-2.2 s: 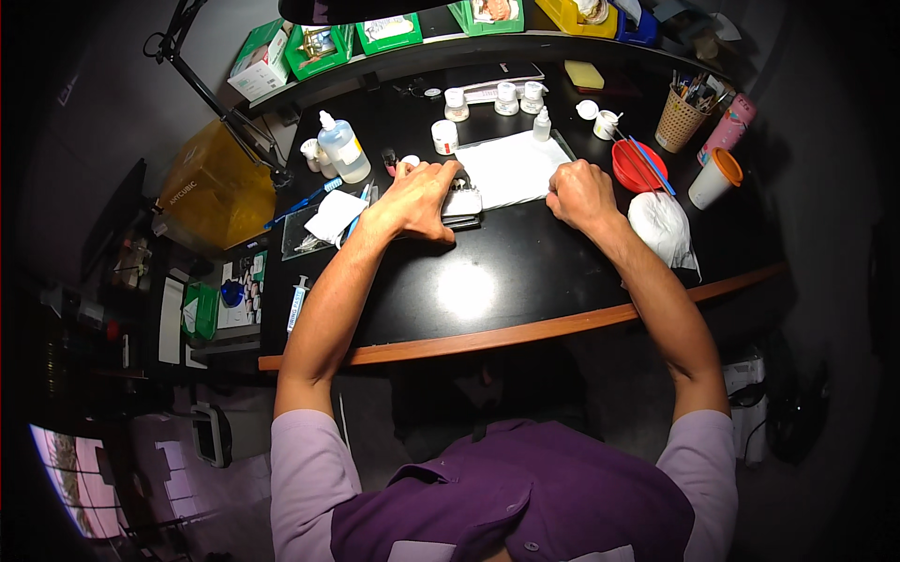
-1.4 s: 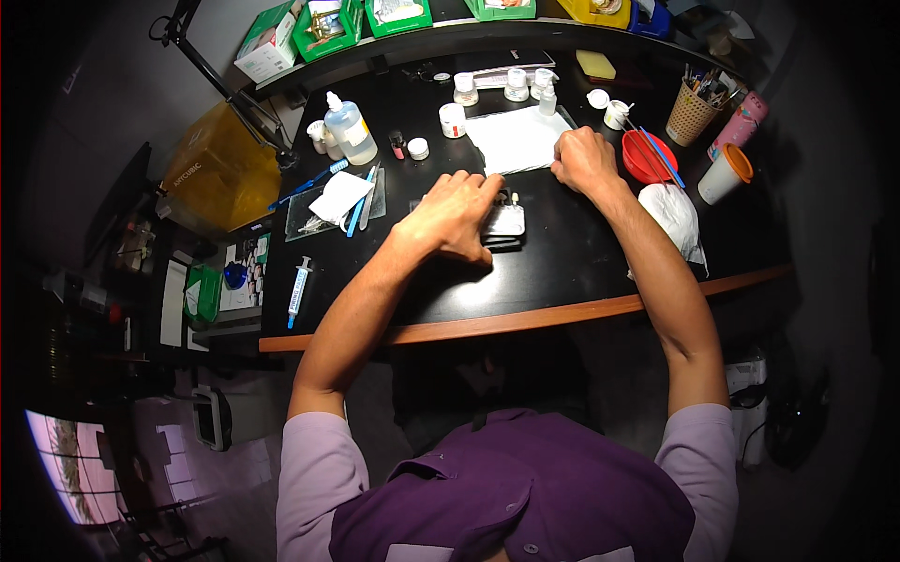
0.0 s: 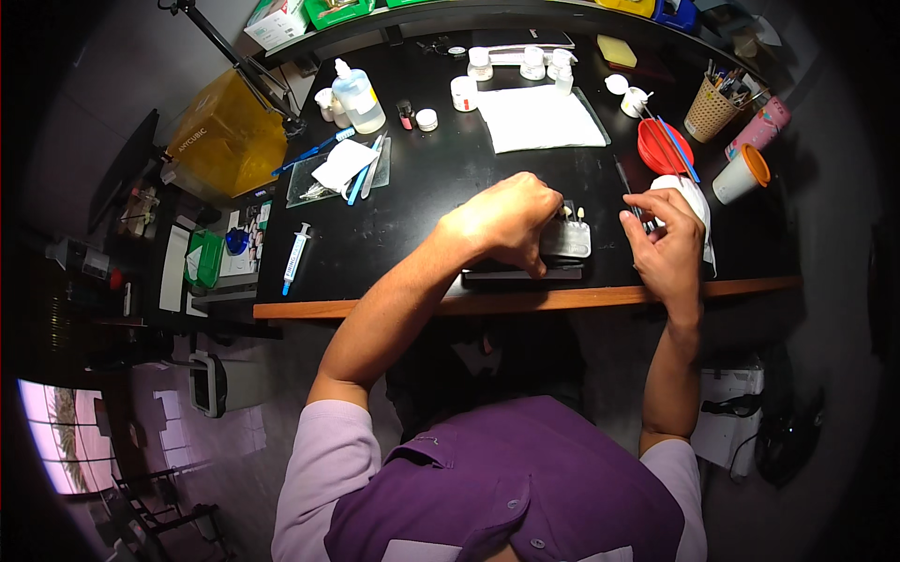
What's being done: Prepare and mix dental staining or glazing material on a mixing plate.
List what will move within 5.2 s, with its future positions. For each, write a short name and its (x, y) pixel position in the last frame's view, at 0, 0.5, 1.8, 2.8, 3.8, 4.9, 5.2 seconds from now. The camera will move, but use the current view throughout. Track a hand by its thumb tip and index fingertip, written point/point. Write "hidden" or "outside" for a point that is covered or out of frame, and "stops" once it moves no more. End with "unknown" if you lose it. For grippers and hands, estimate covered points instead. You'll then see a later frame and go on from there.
tooth shade guide: (562, 236) (474, 166) (441, 171) stops
black palette lid: (560, 263) (481, 189) (436, 194) stops
gray drawer of small jars: hidden hidden hidden (256, 306) (259, 334) stops
left hand: (530, 267)/(550, 208) (456, 197)/(470, 141) (389, 313)/(381, 267) (295, 311)/(269, 324) (239, 357)/(232, 355) (216, 349)/(220, 346) (223, 350)/(228, 351)
right hand: (627, 213)/(628, 197) (624, 276)/(625, 259) (574, 370)/(576, 364) (371, 303)/(378, 294) (383, 276)/(384, 269) stops

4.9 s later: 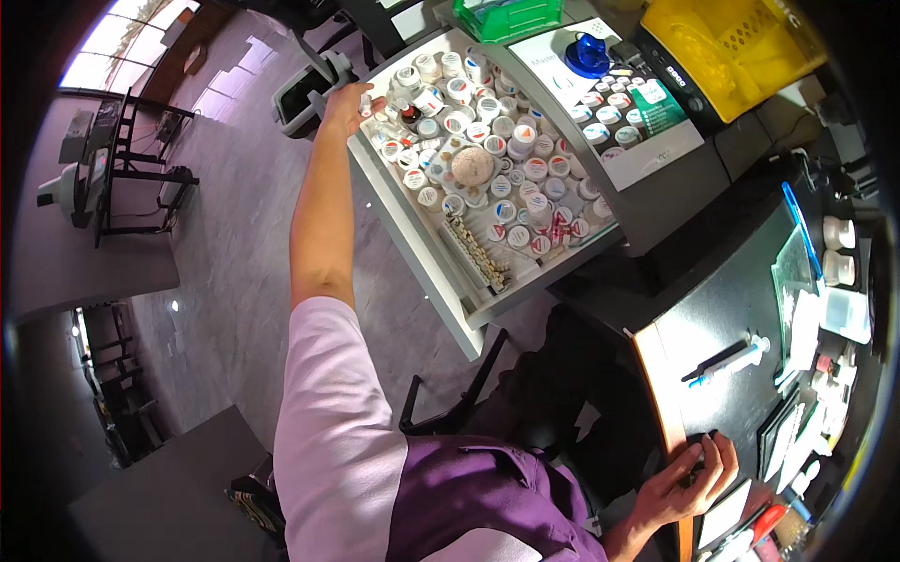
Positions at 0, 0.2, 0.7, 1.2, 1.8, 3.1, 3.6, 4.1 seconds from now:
small plastic dropper bottle: hidden hidden hidden hidden hidden (389, 117) (424, 121) (530, 243)
white dropper bottle cap: hidden hidden hidden hidden hidden hidden (451, 119) (566, 203)
left hand: (369, 87)/(376, 88) (372, 92)/(374, 99) (372, 99)/(362, 103) (391, 125)/(372, 116) (384, 119)/(369, 112) (383, 105)/(368, 107) (403, 112)/(391, 111) (475, 259)/(491, 245)
right hand: (703, 446)/(709, 437) (704, 448)/(708, 440) (706, 454)/(709, 444) (704, 453)/(707, 444) (701, 455)/(706, 444) (699, 449)/(705, 437) (698, 436)/(706, 425) (606, 448)/(616, 444)

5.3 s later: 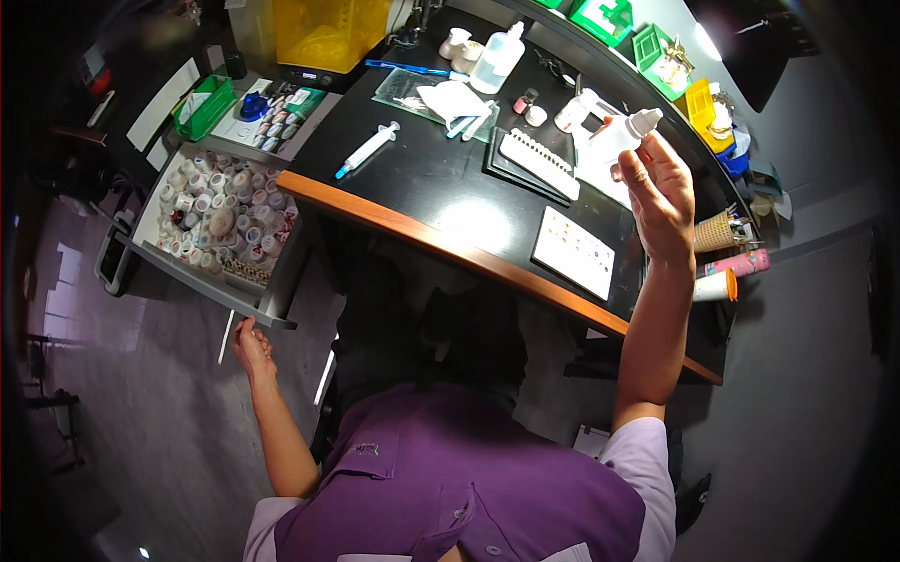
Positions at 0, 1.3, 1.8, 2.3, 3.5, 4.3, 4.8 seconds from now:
gray drawer of small jars: (218, 225) (202, 177) hidden hidden hidden hidden hidden
small plastic dropper bottle: (624, 133) (673, 288) (640, 314) (617, 307) (617, 286) (636, 279) (631, 276)
white dropper bottle cap: (648, 119) (680, 270) (640, 295) (607, 284) (609, 257) (629, 259) (623, 250)
small glass bottle with white cap: hidden hidden hidden (444, 226) (595, 232) (614, 239) (611, 238)
left hand: (249, 313)/(247, 316) (250, 249)/(268, 247) (234, 216)/(252, 224) (477, 238)/(471, 243) (617, 255)/(606, 250) (632, 260)/(620, 247) (636, 253)/(613, 247)
right hand: (620, 155)/(613, 128) (680, 296)/(682, 281) (633, 321)/(643, 310) (603, 309)/(626, 296) (604, 285)/(625, 274) (654, 276)/(634, 266) (644, 275)/(633, 264)

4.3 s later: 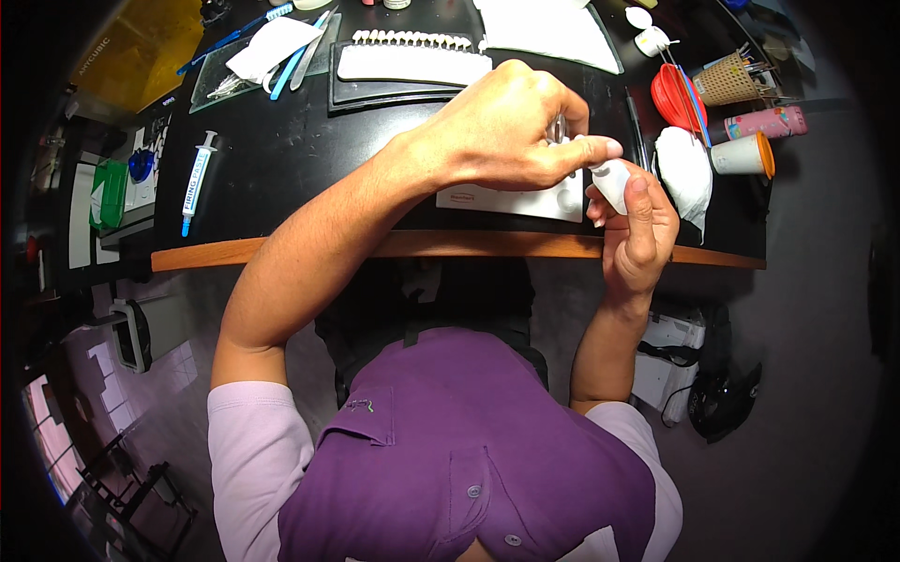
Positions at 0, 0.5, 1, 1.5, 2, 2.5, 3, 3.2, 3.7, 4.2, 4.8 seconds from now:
small plastic dropper bottle: (612, 183) (605, 176) (630, 175) (612, 160) (612, 158) (614, 179) (615, 189) (624, 191) (635, 223) (626, 235) (612, 216)
white dropper bottle cap: (593, 155) (581, 140) hidden hidden hidden hidden (531, 78) (524, 83) (518, 107) (488, 95) (497, 99)
small glass bottle with white cap: (558, 131) (554, 129) (500, 46) (503, 50) (505, 54) (507, 58) (488, 66) (482, 74) (470, 87) (452, 74) (458, 82)
left hand: (595, 161)/(573, 138) (599, 148)/(564, 140) (547, 56)/(528, 63) (538, 59)/(522, 59) (534, 60)/(525, 53) (549, 76)/(513, 79) (541, 80)/(503, 85) (536, 91)/(505, 95) (521, 123)/(515, 101) (490, 108)/(494, 85) (502, 114)/(493, 102)
right hand: (639, 176)/(607, 158) (624, 173)/(606, 154) (616, 170)/(623, 159) (612, 153)/(615, 143) (611, 151)/(614, 143) (607, 180)/(617, 164) (605, 190)/(617, 173) (618, 198)/(635, 180) (614, 232)/(656, 228) (598, 240)/(649, 238) (594, 230)/(639, 220)

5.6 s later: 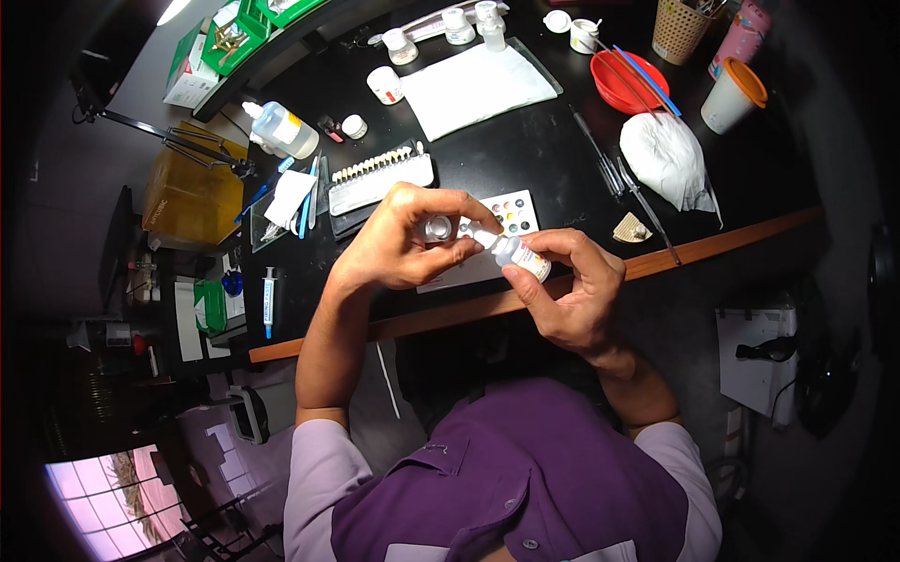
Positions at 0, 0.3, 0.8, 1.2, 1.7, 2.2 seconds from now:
small plastic dropper bottle: (522, 257) (514, 264) (525, 268) (521, 290) (574, 142) (541, 124)
white dropper bottle cap: (485, 236) (480, 241) (498, 242) (500, 266) (597, 118) (542, 102)
small glass bottle with white cap: (437, 228) (430, 230) (438, 258) (444, 274) hidden hidden
left hand: (478, 246)/(484, 230) (484, 236)/(460, 238) (483, 266)/(490, 235) (498, 284)/(502, 259) (480, 177)/(472, 155) (486, 148)/(501, 121)
right hand: (509, 270)/(529, 247) (502, 279)/(526, 251) (513, 289)/(537, 257) (523, 306)/(531, 263) (580, 150)/(588, 118) (543, 140)/(533, 86)

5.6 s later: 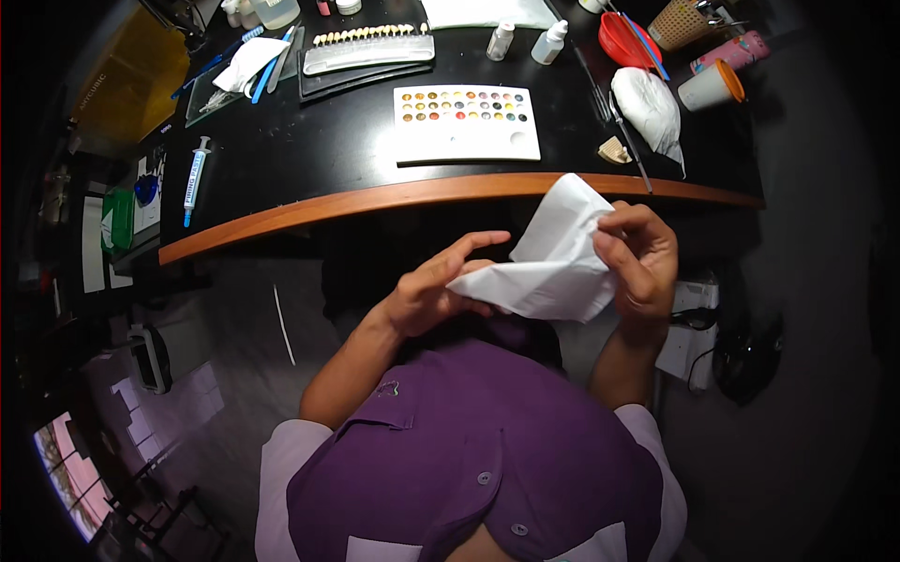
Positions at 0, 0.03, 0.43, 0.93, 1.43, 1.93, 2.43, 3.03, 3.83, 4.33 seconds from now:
white paper tissue: (551, 264) (546, 263) (540, 256) (506, 259) (504, 270) (515, 301) (504, 284) (517, 267) (525, 242) (519, 273)
left hand: (464, 266)/(505, 235) (454, 251)/(500, 237) (484, 245)/(504, 255) (464, 250)/(475, 235) (445, 256)/(464, 254) (461, 283)/(468, 260) (458, 282)/(462, 268) (473, 279)/(502, 238) (493, 249)/(493, 245) (488, 243)/(495, 230)
right hand: (597, 245)/(602, 230) (590, 239)/(594, 226) (586, 246)/(585, 231) (547, 258)/(547, 241) (543, 275)/(544, 267) (567, 293)/(568, 267) (591, 277)/(542, 240) (546, 272)/(542, 260) (532, 261)/(529, 248) (542, 280)/(529, 263)

